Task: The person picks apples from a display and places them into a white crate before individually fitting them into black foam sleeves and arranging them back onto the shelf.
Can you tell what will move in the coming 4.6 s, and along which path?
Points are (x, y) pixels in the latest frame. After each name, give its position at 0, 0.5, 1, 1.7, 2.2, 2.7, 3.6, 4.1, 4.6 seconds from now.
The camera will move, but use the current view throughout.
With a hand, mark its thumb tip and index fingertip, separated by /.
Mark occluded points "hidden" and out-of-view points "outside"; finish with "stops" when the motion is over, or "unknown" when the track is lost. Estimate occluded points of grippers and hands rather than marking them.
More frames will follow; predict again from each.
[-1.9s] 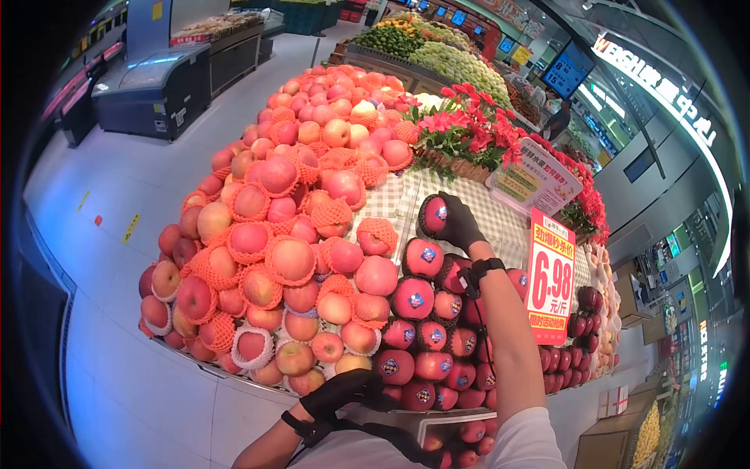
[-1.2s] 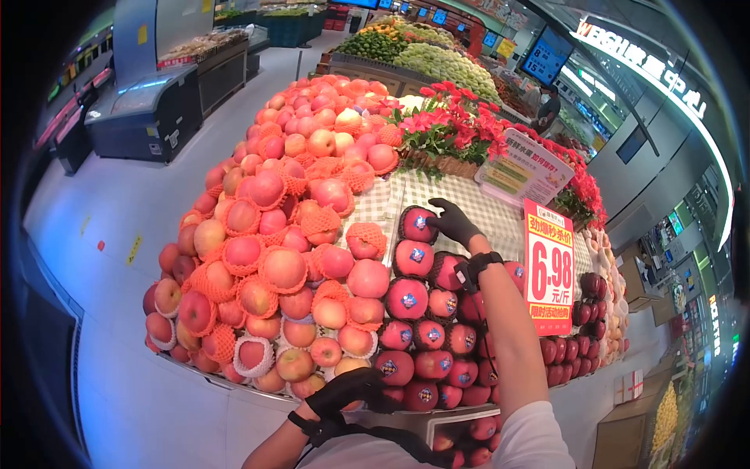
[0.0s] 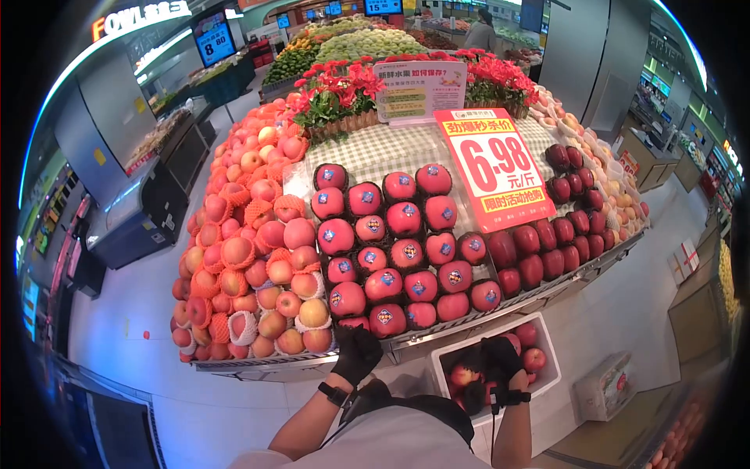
large red apple with blue sticker: (506, 348) (506, 348) (506, 348) (506, 348) (506, 348) (504, 347) (524, 361) (484, 359) (462, 349)
left hand: (356, 326)/(353, 341) (373, 331)/(367, 349) (372, 336)/(369, 349) (371, 344)/(368, 353) (349, 348)/(347, 358) (352, 348)/(350, 359) (466, 350)/(467, 338) (478, 350)/(483, 339) (478, 382)/(468, 342)
right hand: (484, 345)/(480, 345) (498, 389)/(495, 391) (494, 394)/(496, 392) (488, 379)/(500, 370) (496, 352)/(523, 341) (493, 354)/(522, 347) (527, 370)/(532, 354) (470, 378)/(507, 343) (454, 390)/(494, 336)

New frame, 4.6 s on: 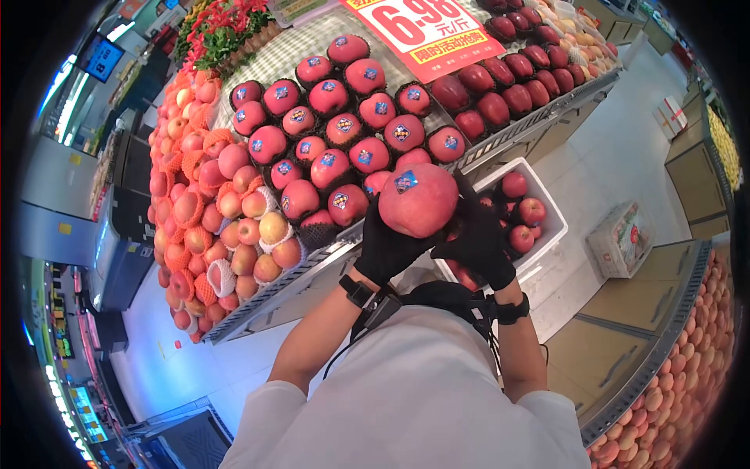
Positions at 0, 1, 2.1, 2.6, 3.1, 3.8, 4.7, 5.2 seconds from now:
large red apple with blue sticker: (418, 200) (447, 189) (405, 200) (414, 207) (404, 223) (338, 241) (354, 229) (383, 220)
black foam net sleeve: hidden hidden hidden hidden hidden hidden (509, 196) (458, 174)
left hand: (452, 237)/(423, 191) (419, 207)/(406, 172) (415, 241)/(381, 168) (437, 256)/(423, 195) (424, 258)/(393, 202) (349, 252)/(323, 226) (385, 254)/(343, 215) (379, 229)/(381, 201)
right hand: (426, 254)/(453, 174) (449, 194)/(469, 165) (414, 234)/(430, 173) (432, 197)/(434, 179) (483, 218)/(478, 213) (474, 214)/(476, 213) (503, 211)/(511, 207) (479, 183)/(489, 180)

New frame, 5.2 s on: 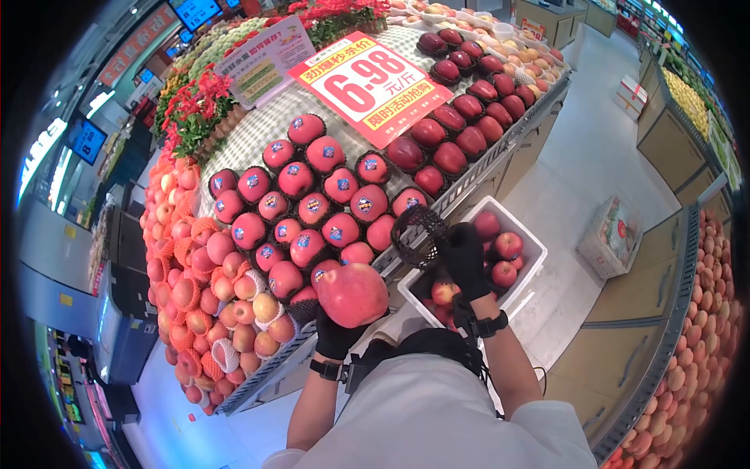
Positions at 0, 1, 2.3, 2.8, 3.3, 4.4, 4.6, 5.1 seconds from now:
large red apple with blue sticker: (353, 294) (382, 290) (427, 244) (412, 264) (402, 281) (386, 285) (377, 285) (377, 294)
black foam net sleeve: (418, 236) (374, 255) (392, 278) (378, 273) (371, 261) (378, 255) (406, 277) (400, 274)
left hand: (351, 303)/(352, 275) (371, 293)/(367, 269) (378, 276)/(376, 256) (372, 271)/(363, 250) (376, 276)/(359, 240) (377, 304)/(370, 259) (363, 295)/(369, 265) (367, 310)/(364, 268)
right hand: (439, 240)/(449, 234) (399, 301)/(385, 252) (406, 275)/(429, 242) (421, 282)/(421, 246) (419, 299)/(415, 240) (398, 298)/(401, 247) (398, 284)/(404, 257) (402, 284)/(403, 281)

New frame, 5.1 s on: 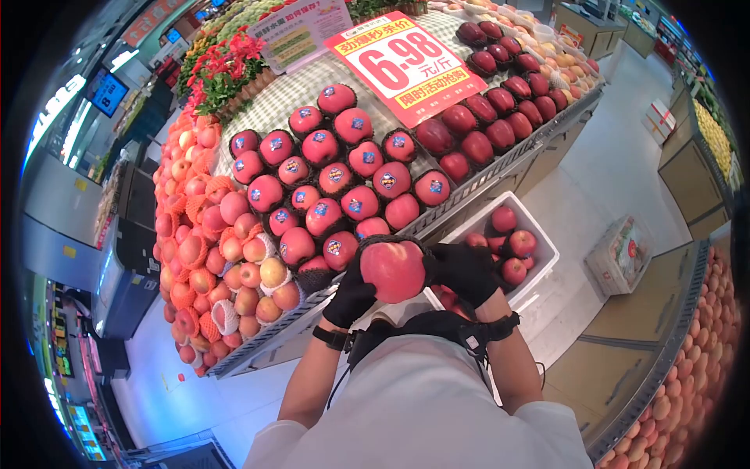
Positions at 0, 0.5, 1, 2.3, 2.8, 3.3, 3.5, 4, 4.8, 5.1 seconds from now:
large red apple with blue sticker: (393, 271) (393, 275) (398, 275) (406, 252) (419, 241) (400, 248) (398, 248) (402, 256) (400, 262) (382, 259)
black foam net sleeve: (418, 253) (422, 258) (424, 259) (400, 224) (393, 230) (391, 220) (385, 221) (387, 226) (387, 229) (396, 232)
left hand: (382, 285)/(382, 243) (386, 290)/(382, 249) (388, 290)/(384, 248) (399, 264)/(384, 225) (397, 255)/(389, 243) (377, 256)/(380, 231) (372, 250)/(368, 230) (363, 251)/(367, 238) (375, 264)/(384, 242) (356, 256)/(382, 245)
right hand: (420, 263)/(420, 260) (425, 255)/(422, 255) (435, 251)/(433, 252) (423, 254)/(423, 225) (441, 250)/(430, 230) (412, 261)/(424, 221) (405, 263)/(421, 215) (405, 267)/(421, 219) (416, 267)/(416, 222) (416, 260)/(416, 240)

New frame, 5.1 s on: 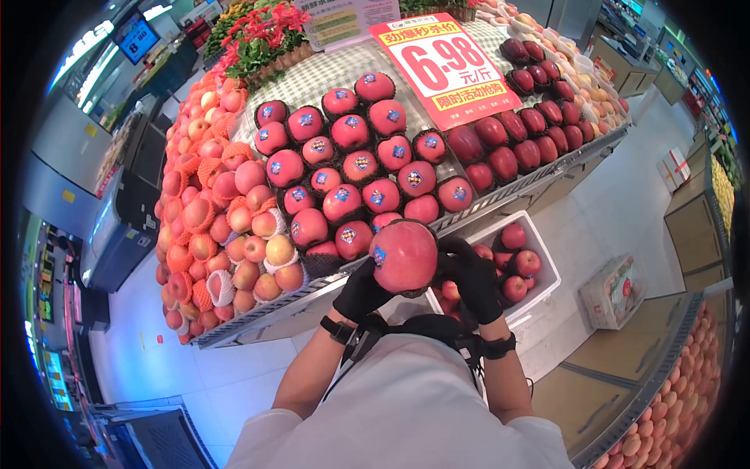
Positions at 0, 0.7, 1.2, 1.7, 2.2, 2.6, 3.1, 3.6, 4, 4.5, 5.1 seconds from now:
large red apple with blue sticker: (403, 257) (402, 263) (414, 279) (416, 265) (412, 253) (409, 250) (379, 243) (338, 219) (299, 195) (273, 134) (281, 70)
black foam net sleeve: (422, 232) (433, 255) (408, 249) (409, 240) (406, 228) (397, 224) (360, 217) (306, 205) (278, 194) (251, 136) (261, 72)
left hand: (378, 250)/(403, 242) (387, 280)/(391, 249) (413, 304)/(395, 243) (413, 281)/(395, 236) (397, 264)/(388, 235) (393, 263)/(383, 235) (344, 241)/(369, 221) (306, 221)/(325, 201) (281, 204)/(288, 187) (234, 189)/(248, 178) (228, 156)/(228, 150)
right hand: (439, 264)/(440, 243) (444, 262)/(442, 258) (439, 271)/(440, 246) (422, 277)/(437, 237) (416, 270)/(435, 228) (414, 267)/(434, 224) (386, 261)/(405, 208) (343, 223)/(365, 181) (296, 225)/(316, 166) (283, 138)/(299, 105) (284, 72)/(300, 57)

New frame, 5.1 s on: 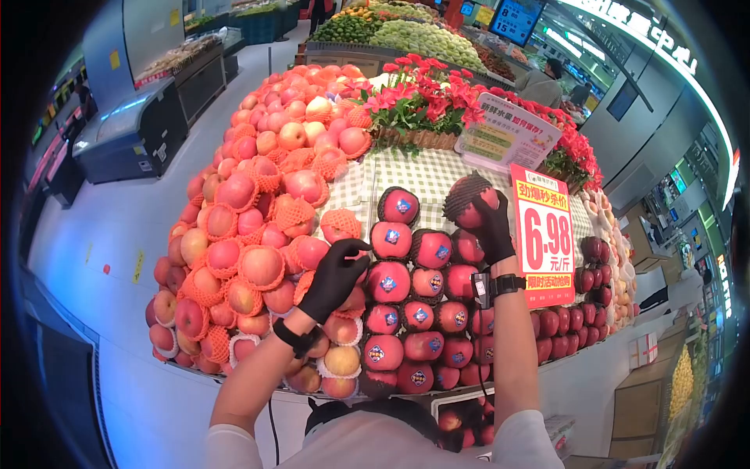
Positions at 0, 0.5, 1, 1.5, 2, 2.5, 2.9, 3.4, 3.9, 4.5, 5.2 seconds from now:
large red apple with blue sticker: (472, 203) (472, 197) (451, 201) (433, 205) (437, 214) stops
black foam net sleeve: (463, 196) (462, 191) (439, 197) (419, 202) (422, 208) stops
left hand: (368, 260)/(367, 247) (414, 208)/(414, 192) (411, 214)/(417, 209) (410, 213)/(412, 205) (429, 221)/(436, 190) (426, 211)/(429, 188) (408, 241)/(409, 228) (382, 305)/(378, 318) (387, 363)/(384, 369) (433, 390)/(426, 399) (443, 368)/(454, 343)
right hand: (471, 204)/(484, 190) (471, 192)/(476, 181) (441, 200)/(457, 187) (420, 207)/(443, 190) (446, 195)/(446, 203) (449, 196)/(450, 202) (478, 207)/(474, 211) (472, 333)/(473, 333) (459, 414)/(459, 412) (459, 440)/(461, 443) (479, 448)/(476, 448)

